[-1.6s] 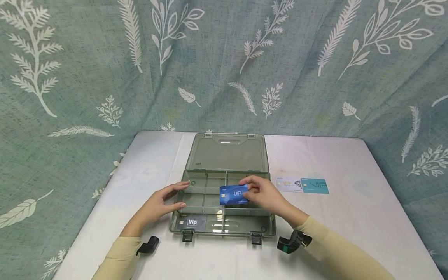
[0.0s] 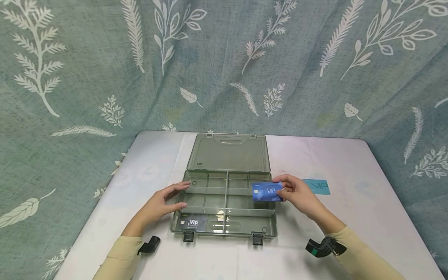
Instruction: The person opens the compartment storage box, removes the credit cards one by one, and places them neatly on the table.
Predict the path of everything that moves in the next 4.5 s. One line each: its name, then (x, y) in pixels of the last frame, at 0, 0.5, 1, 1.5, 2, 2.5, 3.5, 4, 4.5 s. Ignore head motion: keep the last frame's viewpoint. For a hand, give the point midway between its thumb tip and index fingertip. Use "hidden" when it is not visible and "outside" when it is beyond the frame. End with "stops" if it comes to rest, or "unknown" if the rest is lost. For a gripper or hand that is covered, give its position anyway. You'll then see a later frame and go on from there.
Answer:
blue VIP card: (267, 191) (279, 191) (293, 190) (296, 198) (294, 201) stops
right hand: (266, 187) (278, 186) (291, 186) (294, 193) (291, 197) (289, 198) (291, 199) (290, 193) (280, 193)

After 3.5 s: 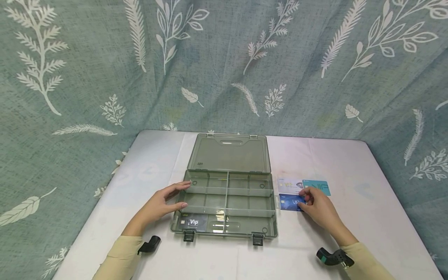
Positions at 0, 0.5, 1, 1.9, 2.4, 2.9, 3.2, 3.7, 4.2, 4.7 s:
right hand: (291, 199) (290, 194) (280, 193) (254, 195) (243, 196) (232, 197) (228, 197) (220, 198) (210, 202) (202, 209)

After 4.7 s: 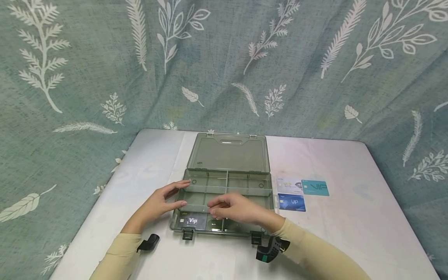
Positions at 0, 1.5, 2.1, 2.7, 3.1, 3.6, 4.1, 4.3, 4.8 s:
right hand: (202, 208) (193, 213) (192, 214) (194, 211) (191, 207) (185, 209) (182, 211) stops

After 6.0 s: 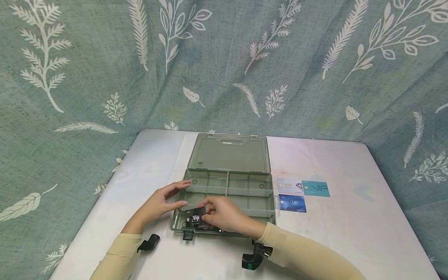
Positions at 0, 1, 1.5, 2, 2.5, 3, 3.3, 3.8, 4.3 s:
black VIP card: (196, 218) (208, 216) (219, 213) (231, 208) (243, 205) (254, 203) (261, 202) (272, 200) (285, 201)
right hand: (192, 212) (206, 210) (218, 206) (230, 202) (242, 199) (253, 197) (260, 196) (272, 194) (284, 194)

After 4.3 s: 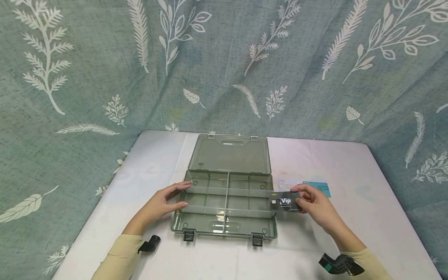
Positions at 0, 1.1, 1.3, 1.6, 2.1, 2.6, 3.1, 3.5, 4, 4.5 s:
black VIP card: (286, 201) (310, 205) (315, 206) (321, 206) (321, 206) (321, 205) (320, 206) (320, 206) (319, 206) hidden
right hand: (285, 195) (310, 199) (315, 200) (320, 200) stops

